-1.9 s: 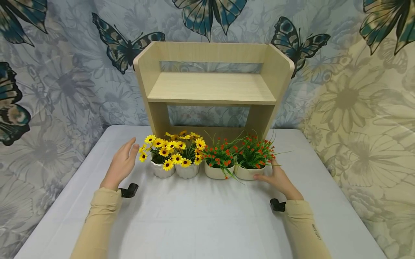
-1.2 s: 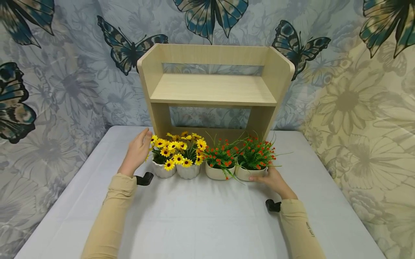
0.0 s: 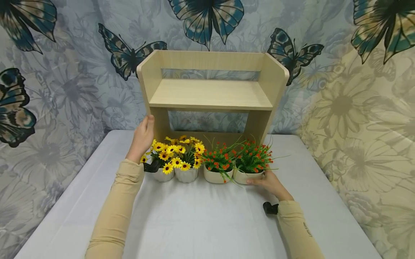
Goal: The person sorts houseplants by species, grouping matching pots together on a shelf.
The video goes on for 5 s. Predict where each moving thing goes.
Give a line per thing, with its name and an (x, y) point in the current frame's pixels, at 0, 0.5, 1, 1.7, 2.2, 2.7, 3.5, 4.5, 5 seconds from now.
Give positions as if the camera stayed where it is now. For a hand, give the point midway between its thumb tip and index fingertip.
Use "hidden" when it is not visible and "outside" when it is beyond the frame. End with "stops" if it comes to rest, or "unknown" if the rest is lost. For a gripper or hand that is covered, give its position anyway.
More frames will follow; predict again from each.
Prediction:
orange-flowered plant in cream oval pot: (250, 166) (250, 166) (250, 166) (251, 167) (254, 170) (259, 163) (254, 135) (215, 88) (200, 76)
right hand: (261, 170) (260, 170) (260, 169) (260, 171) (263, 172) (268, 166) (262, 142) (225, 89) (214, 77)

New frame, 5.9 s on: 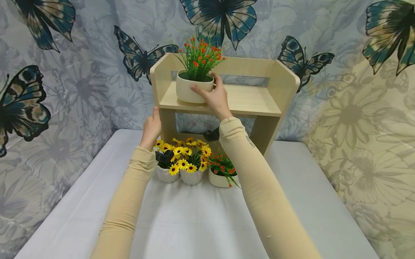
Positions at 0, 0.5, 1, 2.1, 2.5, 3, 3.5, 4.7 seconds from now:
right hand: (209, 78) (205, 78) (204, 79) (216, 77) (222, 86) (228, 104) (239, 119) (259, 154)

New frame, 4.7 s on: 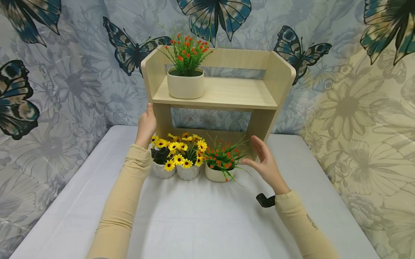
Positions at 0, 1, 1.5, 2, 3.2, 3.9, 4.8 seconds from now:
orange-flowered plant in cream oval pot: (220, 164) (220, 164) (220, 164) (220, 164) (220, 164) (220, 164) (236, 149)
right hand: (255, 149) (250, 164) (241, 166) (238, 166) (230, 163) (227, 164) (244, 150)

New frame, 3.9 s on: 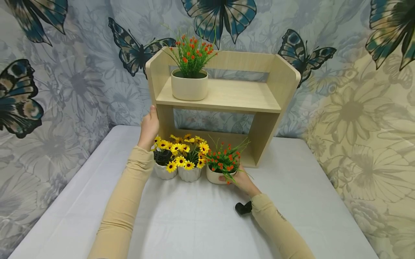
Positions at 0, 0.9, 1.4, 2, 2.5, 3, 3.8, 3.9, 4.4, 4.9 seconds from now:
orange-flowered plant in cream oval pot: (223, 166) (240, 152) (252, 140) (259, 119) (260, 96) (252, 86) (248, 79) stops
right hand: (229, 166) (247, 152) (258, 141) (266, 121) (268, 96) (261, 86) (259, 81) (259, 81) (258, 80) (262, 79)

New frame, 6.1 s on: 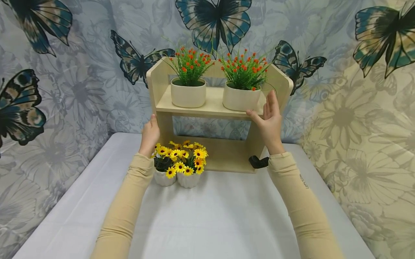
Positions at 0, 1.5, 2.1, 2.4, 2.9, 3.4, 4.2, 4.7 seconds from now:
right hand: (267, 100) (236, 151) (223, 165) (214, 172) (206, 171) (197, 168) (189, 171) (190, 171)

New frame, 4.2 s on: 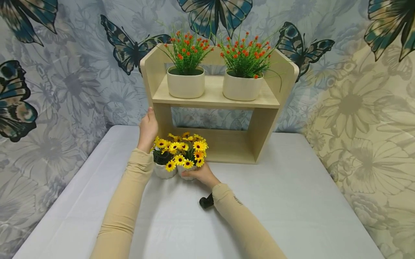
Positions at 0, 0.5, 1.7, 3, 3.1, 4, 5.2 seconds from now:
yellow daisies in white round pot: (190, 158) (190, 158) (198, 145) (197, 140) stops
right hand: (189, 165) (190, 165) (198, 150) (197, 146) (197, 145) (202, 147) (179, 168)

